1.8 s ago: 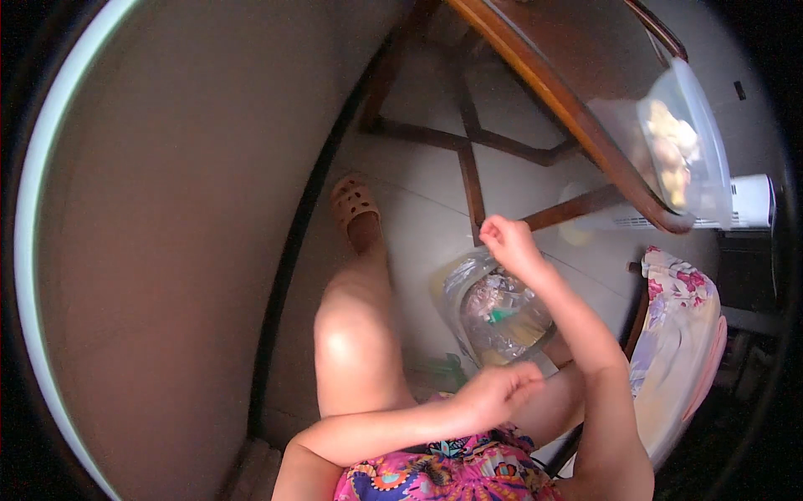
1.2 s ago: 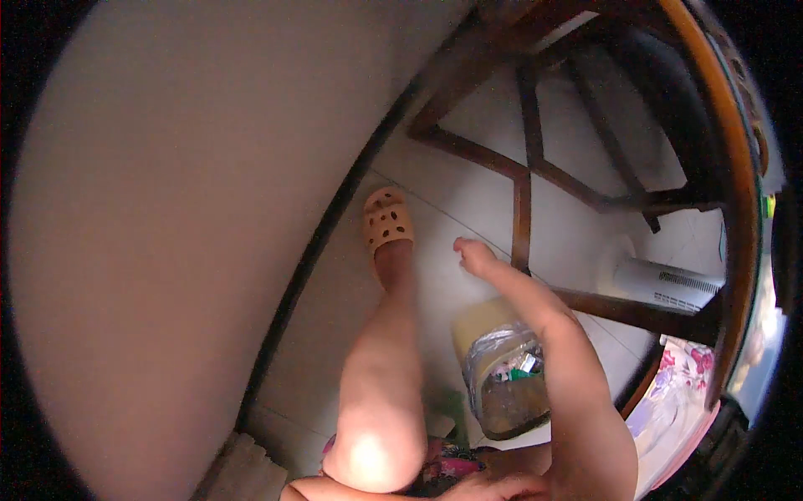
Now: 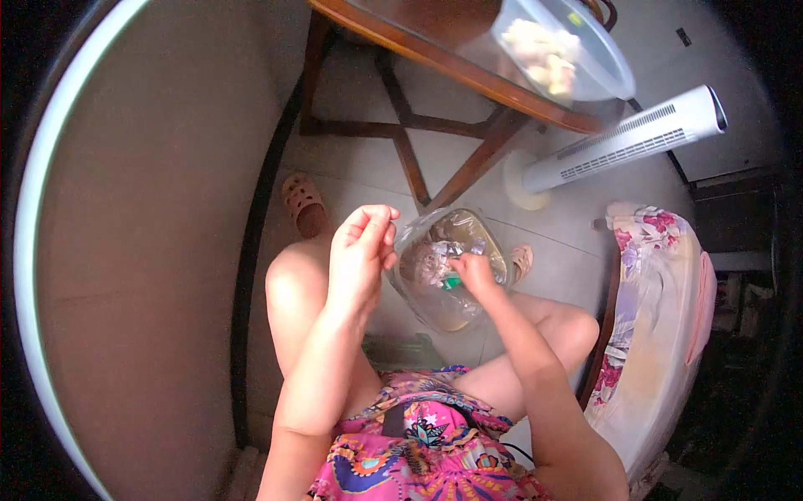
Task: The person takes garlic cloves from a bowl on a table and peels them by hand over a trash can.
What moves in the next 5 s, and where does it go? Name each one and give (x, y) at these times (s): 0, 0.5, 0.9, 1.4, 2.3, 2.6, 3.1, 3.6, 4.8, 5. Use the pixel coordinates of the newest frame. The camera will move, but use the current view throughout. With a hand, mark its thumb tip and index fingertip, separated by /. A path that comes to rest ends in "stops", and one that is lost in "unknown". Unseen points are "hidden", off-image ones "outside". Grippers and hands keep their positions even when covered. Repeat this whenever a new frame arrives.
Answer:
small pale garlic clove: hidden hidden hidden hidden hidden hidden (459, 220) (506, 264) stops
left hand: (384, 209)/(394, 217) (410, 243)/(414, 252) (466, 322)/(470, 318) (369, 220)/(373, 216) (427, 233)/(432, 225) (455, 231)/(460, 217) (465, 230)/(471, 217) (502, 272)/(501, 259) (490, 268)/(490, 263) (494, 271)/(495, 262)
right hand: (457, 267)/(457, 264) (461, 258)/(464, 254) (389, 206)/(389, 205) (376, 222)/(377, 220) (451, 254)/(454, 251) (453, 262)/(457, 258) (493, 258)/(487, 255) (516, 269)/(513, 262) (509, 267)/(507, 262) (509, 266)/(507, 262)

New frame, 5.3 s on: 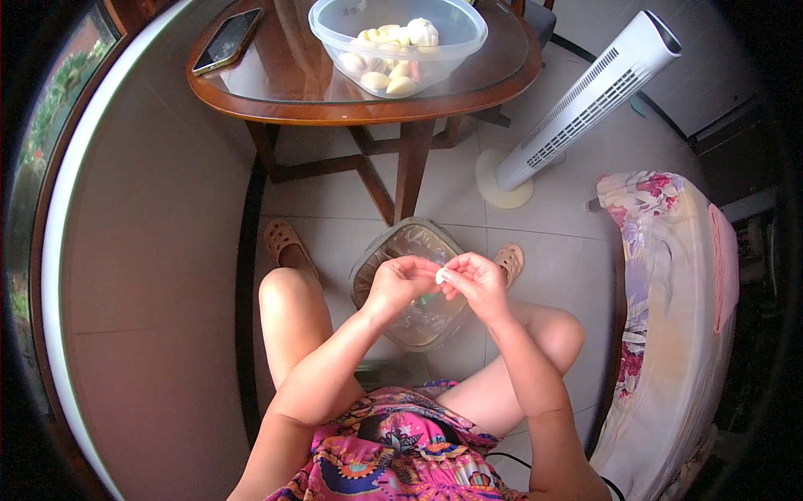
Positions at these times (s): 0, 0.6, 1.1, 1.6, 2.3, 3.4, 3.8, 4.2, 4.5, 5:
left hand: (434, 280)/(435, 270) (433, 279)/(435, 273) (435, 281)/(435, 271) (432, 279)/(433, 274) (431, 277)/(432, 275) (429, 266)/(435, 261) (431, 266)/(437, 261) (426, 260)/(430, 256) (437, 271)/(437, 260) (434, 275)/(436, 263)
right hand: (447, 273)/(447, 269) (448, 273)/(447, 270) (447, 272)/(448, 269) (446, 275)/(446, 271) (446, 277)/(446, 273) (455, 268)/(453, 262) (451, 271)/(454, 261) (452, 274)/(459, 251) (450, 275)/(457, 253) (447, 278)/(453, 255)

